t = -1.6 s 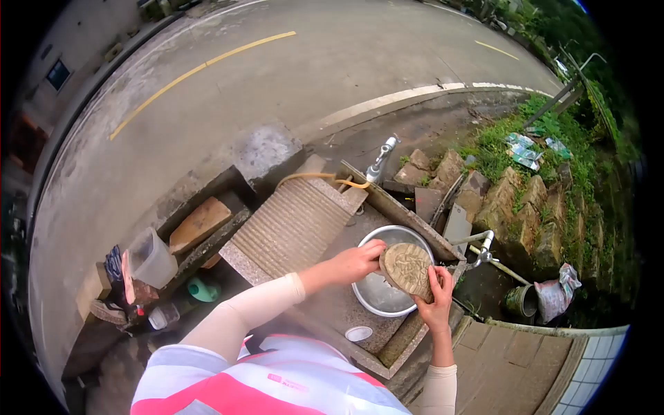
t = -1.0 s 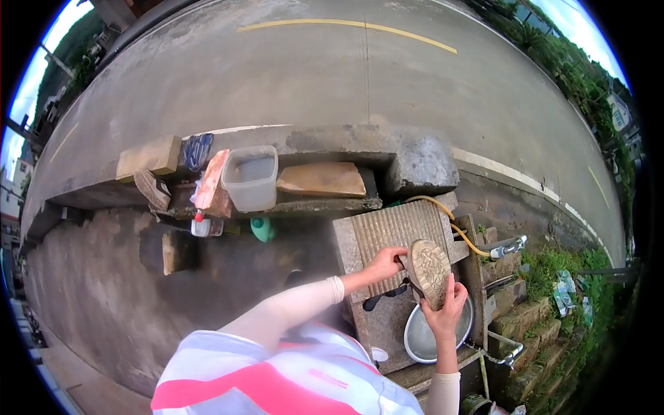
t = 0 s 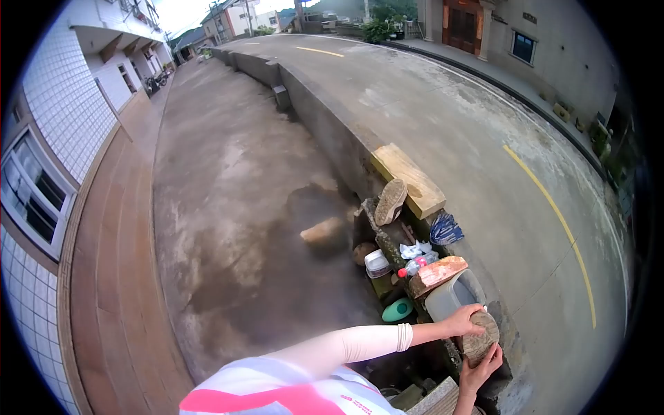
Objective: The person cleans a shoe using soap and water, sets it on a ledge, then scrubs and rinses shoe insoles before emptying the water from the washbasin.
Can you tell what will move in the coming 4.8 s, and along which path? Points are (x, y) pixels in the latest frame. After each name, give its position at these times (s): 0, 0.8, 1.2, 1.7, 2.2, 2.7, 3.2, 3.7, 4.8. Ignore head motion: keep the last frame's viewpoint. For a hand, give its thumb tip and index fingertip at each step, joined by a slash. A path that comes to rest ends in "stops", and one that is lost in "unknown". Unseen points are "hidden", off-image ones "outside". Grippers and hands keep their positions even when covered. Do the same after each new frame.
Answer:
beige-soled sneaker: (479, 337) (444, 237) (424, 215) (396, 196) (452, 225) (447, 219) (445, 221) stops
left hand: (481, 331)/(484, 315) (439, 217)/(440, 209) (418, 196)/(419, 190) (386, 186)/(386, 182) (446, 208)/(444, 205) (439, 200)/(440, 200) (436, 202)/(436, 204) (433, 206)/(422, 201) (433, 211)/(433, 208)
right hand: (472, 361)/(497, 343) (439, 255)/(458, 231) (421, 232)/(438, 206) (424, 275)/(439, 260) (433, 287)/(444, 278) (436, 276)/(443, 269) (439, 277)/(445, 265) (437, 280)/(445, 272) (421, 320)/(429, 317)

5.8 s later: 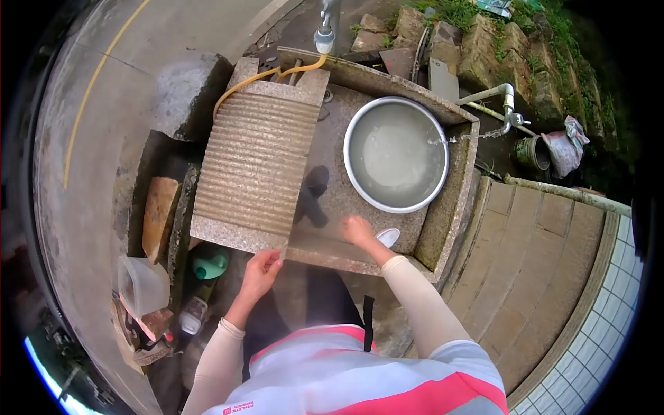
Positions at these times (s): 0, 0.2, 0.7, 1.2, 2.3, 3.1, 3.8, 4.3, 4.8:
dark insole: (312, 211) (312, 211) (356, 198) (380, 161) (271, 144) stops
dark insole: (315, 184) (315, 184) (317, 191) (332, 192) (247, 203) (250, 214) (256, 235) (266, 231) (253, 171)
left hand: (279, 262)/(279, 252) (300, 248)/(298, 239) (311, 207)/(299, 191) (345, 197)/(339, 185) (230, 199)/(242, 195) (240, 211)/(246, 205) (242, 242)/(251, 232) (250, 245)/(258, 231) (252, 179)/(250, 161)
right hand: (340, 228)/(344, 224) (312, 202)/(324, 197) (356, 207)/(362, 204) (385, 166)/(388, 150) (247, 168)/(249, 169) (246, 205)/(244, 202) (258, 206)/(258, 201) (271, 201)/(277, 193) (282, 138)/(287, 140)

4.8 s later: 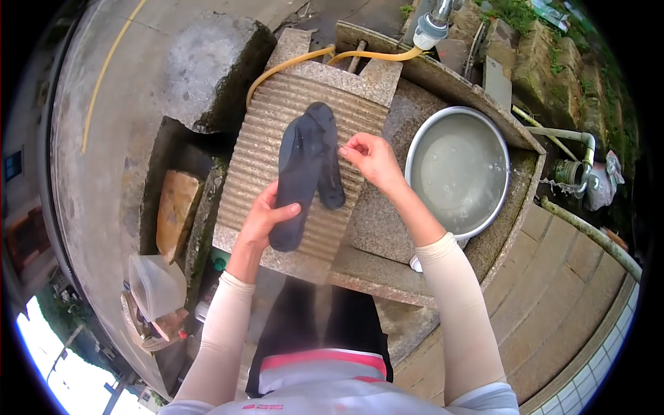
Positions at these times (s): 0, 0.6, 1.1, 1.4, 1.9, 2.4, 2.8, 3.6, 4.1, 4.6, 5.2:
dark insole: (328, 156) (328, 156) (328, 156) (328, 156) (328, 156) (328, 156) (322, 152) (302, 186) (305, 178) (287, 169) (287, 169)
dark insole: (297, 182) (348, 200) (359, 210) (371, 194) (355, 199) (377, 202) (384, 216) (388, 222) (388, 224) (367, 229) (332, 224)
black strip of insole lining: hidden (369, 136) (388, 158) (406, 172) (377, 182) (384, 184) (390, 185) (391, 193) (387, 193) (390, 207) (395, 228)
left hand: (300, 207)/(297, 178) (328, 192)/(358, 192) (356, 217)/(357, 197) (359, 219)/(360, 193) (350, 204)/(352, 194) (369, 230)/(363, 197) (324, 175)/(301, 163) (310, 198)/(319, 198) (298, 189)/(301, 189) (382, 259)/(358, 215) (283, 204)/(310, 203)
right hand: (341, 149)/(347, 151) (364, 174)/(367, 175) (370, 188)/(371, 187) (383, 189)/(381, 186) (372, 195)/(374, 196) (392, 202)/(387, 194) (404, 212)/(396, 198) (407, 218)/(397, 204) (407, 218)/(395, 204) (366, 232)/(370, 226) (402, 238)/(405, 237)

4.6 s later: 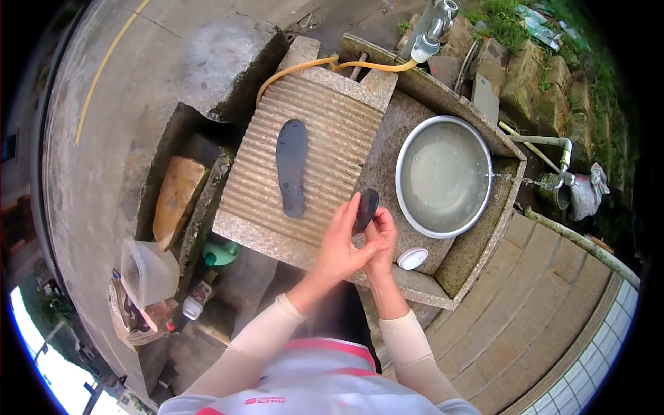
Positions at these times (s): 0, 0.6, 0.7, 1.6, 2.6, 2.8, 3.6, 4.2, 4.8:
dark insole: (364, 212) (335, 203) (331, 203) (264, 182) (256, 185) stops
black strip of insole lining: (385, 194) (390, 208) (403, 213) (465, 298) (500, 352) (520, 336) hidden hidden hidden
left hand: (379, 234)/(359, 195) (296, 180)/(317, 184) (285, 182)/(310, 183) (256, 177)/(251, 173) (404, 324)/(400, 318) (411, 324)/(407, 319) (472, 277)/(465, 276) (543, 262)/(538, 258) (478, 352)/(472, 350)
right hand: (363, 215)/(367, 210) (396, 217)/(399, 217) (413, 221)/(414, 219) (470, 318)/(474, 320) (507, 348)/(509, 346) (526, 333)/(528, 331) (586, 206)/(586, 206) (589, 195)/(589, 194) (516, 267)/(514, 261)

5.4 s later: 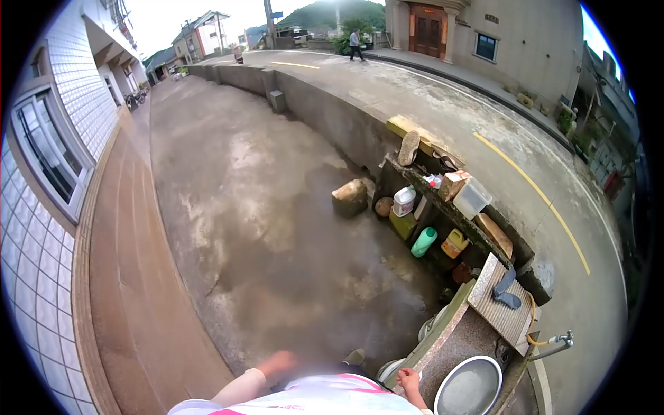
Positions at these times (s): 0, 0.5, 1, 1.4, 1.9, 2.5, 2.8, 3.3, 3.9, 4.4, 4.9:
white oval scrub brush: (415, 374) (415, 374) (415, 374) (414, 371) (447, 338) (491, 278) (493, 219) (512, 252) (522, 299) (513, 297) (499, 290)
left hand: (300, 364)/(298, 359) (343, 268)/(342, 270) (418, 243)/(419, 243) (450, 272)/(451, 272) (424, 250)/(422, 248) (433, 233)/(430, 234) (497, 218)/(489, 228) (517, 247)/(513, 255) (520, 283)/(513, 288) (500, 277)/(496, 278) (480, 252)/(476, 253)
right hand: (398, 372)/(399, 370) (421, 318)/(421, 319) (436, 357)/(436, 360) (430, 373)/(412, 381) (439, 352)/(433, 353) (486, 278)/(488, 277) (489, 227)/(494, 226) (522, 255)/(516, 259) (528, 297)/(522, 295) (520, 296)/(515, 298) (505, 284)/(496, 295)

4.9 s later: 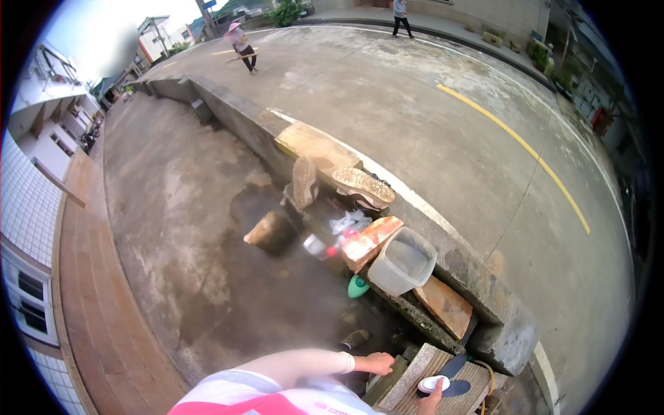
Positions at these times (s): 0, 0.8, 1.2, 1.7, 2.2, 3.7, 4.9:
dark insole: (454, 388) (454, 388) (454, 388) (459, 391) (452, 393) outside outside
dark insole: (450, 368) (450, 368) (438, 371) (443, 375) (446, 378) outside outside
white oval scrub brush: (434, 384) (424, 392) (421, 403) (436, 400) (427, 399) outside outside
left hand: (390, 372)/(386, 368) (406, 384)/(396, 383) (436, 387)/(425, 396) (438, 387)/(427, 388) (442, 387)/(438, 389) outside outside
right hand: (443, 379)/(435, 380) (435, 392)/(427, 388) (431, 405)/(430, 393) (447, 403)/(447, 393) (434, 401)/(440, 392) outside outside

